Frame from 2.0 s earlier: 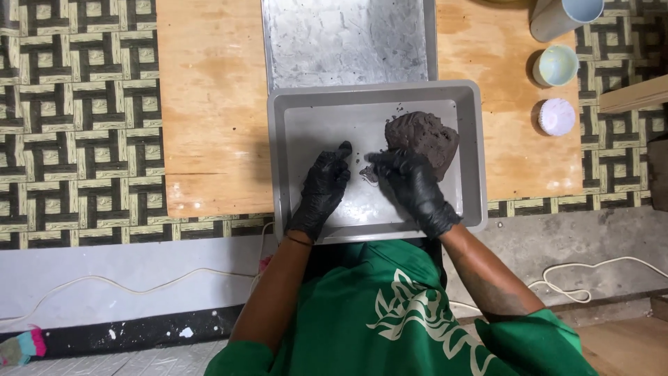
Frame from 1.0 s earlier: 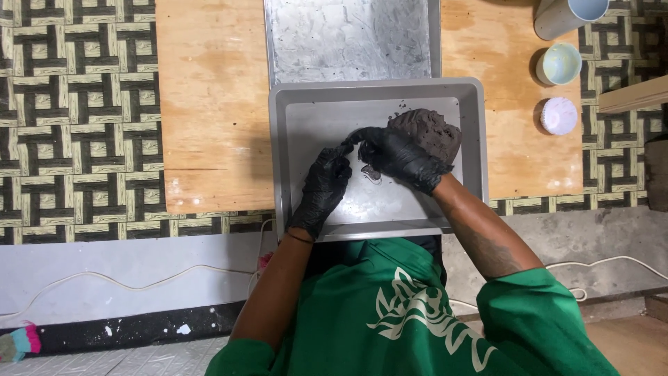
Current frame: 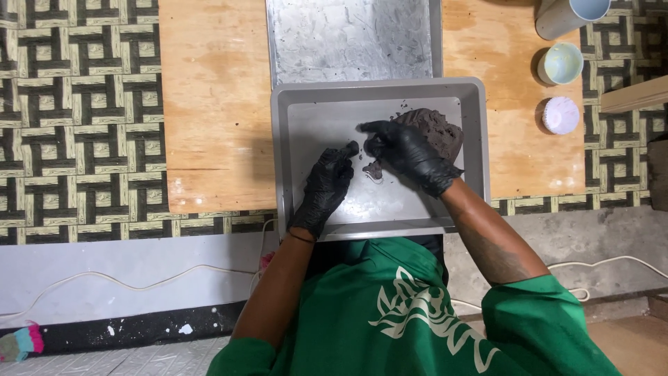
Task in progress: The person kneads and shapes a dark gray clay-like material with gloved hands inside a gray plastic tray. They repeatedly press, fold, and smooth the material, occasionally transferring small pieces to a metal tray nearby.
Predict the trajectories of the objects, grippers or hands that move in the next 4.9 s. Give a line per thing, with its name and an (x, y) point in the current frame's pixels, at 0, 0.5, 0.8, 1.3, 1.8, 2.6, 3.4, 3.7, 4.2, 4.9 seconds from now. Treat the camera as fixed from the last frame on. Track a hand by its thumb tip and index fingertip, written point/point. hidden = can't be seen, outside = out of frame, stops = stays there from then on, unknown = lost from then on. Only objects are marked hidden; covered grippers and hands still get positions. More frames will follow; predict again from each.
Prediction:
small metal cookie cutter filled with dark dough: (373, 170) (373, 170) (375, 171) (374, 170) (375, 171) (374, 171) hidden hidden (372, 170) (332, 163)
left hand: (344, 167)/(355, 143) (360, 176)/(369, 164) (351, 171)/(359, 151) (350, 169)/(357, 153) (353, 170)/(360, 156) (348, 168)/(358, 152) (354, 171)/(353, 156) (349, 166)/(349, 136) (354, 164)/(352, 139) (318, 150)/(301, 133)
right hand: (366, 148)/(356, 126) (386, 165)/(376, 145) (375, 179)/(364, 155) (375, 170)/(368, 150) (375, 163)/(370, 149) (378, 168)/(375, 140) (355, 203)/(357, 151) (356, 205)/(352, 158) (365, 174)/(377, 169) (340, 177)/(340, 139)

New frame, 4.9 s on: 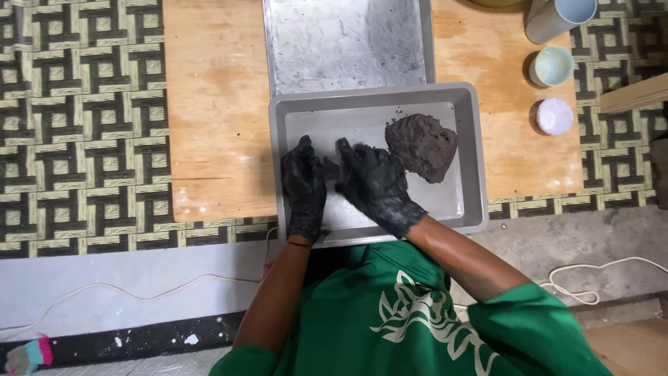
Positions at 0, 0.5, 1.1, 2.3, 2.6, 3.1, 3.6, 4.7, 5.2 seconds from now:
small metal cookie cutter filled with dark dough: (330, 169) (328, 170) (328, 168) (346, 168) (352, 166) (351, 155) (359, 155) stops
left hand: (316, 156)/(299, 140) (306, 143)/(305, 140) (323, 179)/(309, 154) (334, 191)/(323, 167) (353, 185)/(339, 144) (336, 184)/(325, 147) (352, 179)/(344, 142) (346, 180)/(344, 168) (346, 178)/(343, 165)
right hand: (339, 183)/(337, 145) (360, 205)/(363, 155) (332, 181)/(336, 156) (357, 173)/(368, 119) (354, 179)/(366, 137) (340, 172)/(346, 118) (355, 161)/(382, 127) (338, 185)/(343, 136) (359, 167)/(356, 133)

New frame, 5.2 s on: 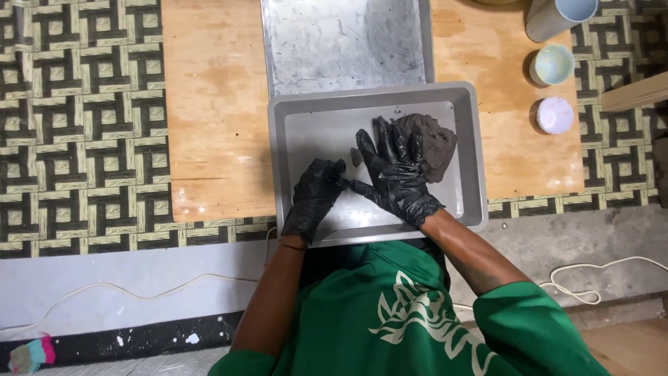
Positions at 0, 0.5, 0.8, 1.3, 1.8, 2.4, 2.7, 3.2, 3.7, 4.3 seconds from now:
left hand: (345, 178)/(342, 165) (347, 178)/(340, 165) (345, 176)/(342, 162) (342, 171)/(339, 171) (346, 179)/(342, 166) (340, 179)/(340, 169) (343, 179)/(340, 166) (357, 172)/(341, 131) (362, 166)/(352, 140) (358, 164)/(352, 137)
right hand: (358, 167)/(354, 133) (347, 179)/(346, 134) (340, 191)/(341, 144) (346, 157)/(342, 124) (346, 186)/(354, 133) (341, 193)/(336, 148) (342, 182)/(338, 133) (378, 159)/(381, 142) (384, 161)/(384, 135) (365, 191)/(365, 174)

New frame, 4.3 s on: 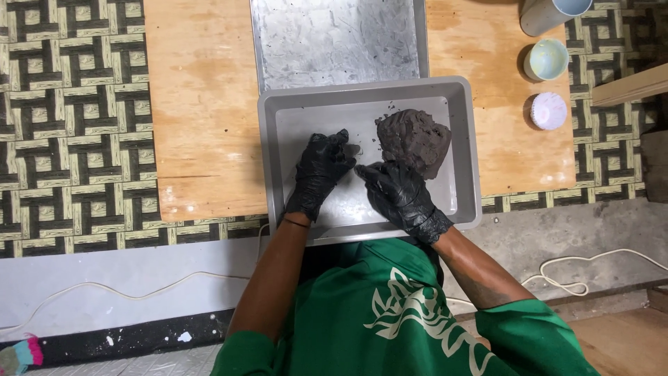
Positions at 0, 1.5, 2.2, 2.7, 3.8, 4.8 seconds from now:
small metal cookie cutter filled with dark dough: (351, 150) (347, 151) (347, 151) (347, 151) (343, 150) (336, 147)
left hand: (351, 161)/(345, 134) (335, 155)/(329, 123) (333, 159)/(324, 124) (334, 159)/(335, 128) (333, 148)/(329, 154) (311, 142)/(307, 132)
right hand: (359, 190)/(358, 172) (335, 170)/(342, 119) (335, 184)/(329, 142) (367, 165)/(364, 142) (339, 192)/(335, 159) (343, 195)/(341, 152)

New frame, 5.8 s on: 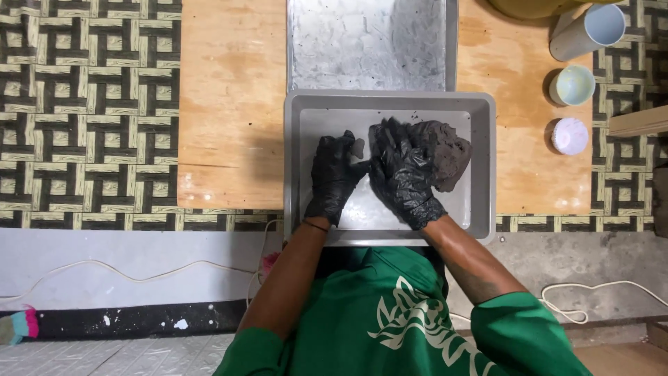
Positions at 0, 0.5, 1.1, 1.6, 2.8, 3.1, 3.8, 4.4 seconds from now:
left hand: (373, 160)/(357, 152) (355, 146)/(353, 115) (358, 146)/(351, 138) (355, 155)/(348, 142) (356, 150)/(345, 138) (356, 148)/(346, 139) (359, 151)/(344, 139) (360, 153)/(353, 139)
right hand: (371, 158)/(390, 124) (369, 164)/(367, 141) (369, 150)/(370, 145) (366, 148)/(369, 146) (366, 151)/(365, 139) (366, 145)/(365, 141) (371, 140)/(365, 129) (364, 135)/(369, 125)

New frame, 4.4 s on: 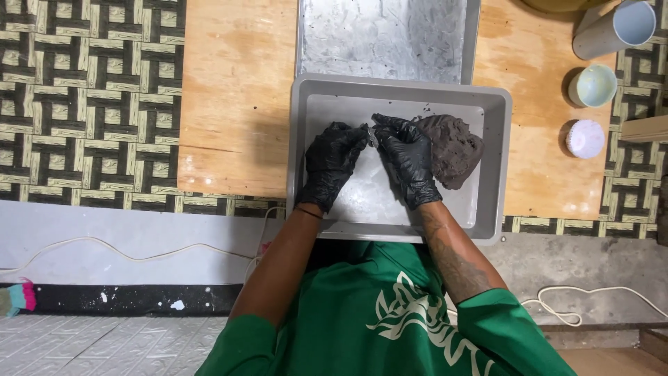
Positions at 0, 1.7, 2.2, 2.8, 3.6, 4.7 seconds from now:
small metal cookie cutter filled with dark dough: (372, 136) (375, 170) stops
left hand: (367, 145)/(360, 129) (391, 182)/(388, 147) (389, 182)/(389, 151) (390, 181)/(390, 146) (383, 184)/(391, 149) (389, 179)/(383, 156)
right hand: (373, 126)/(378, 116) (395, 159)/(396, 152) (384, 166)/(389, 166) (382, 167)/(387, 166) (391, 163)/(395, 160) (391, 155)/(398, 161)

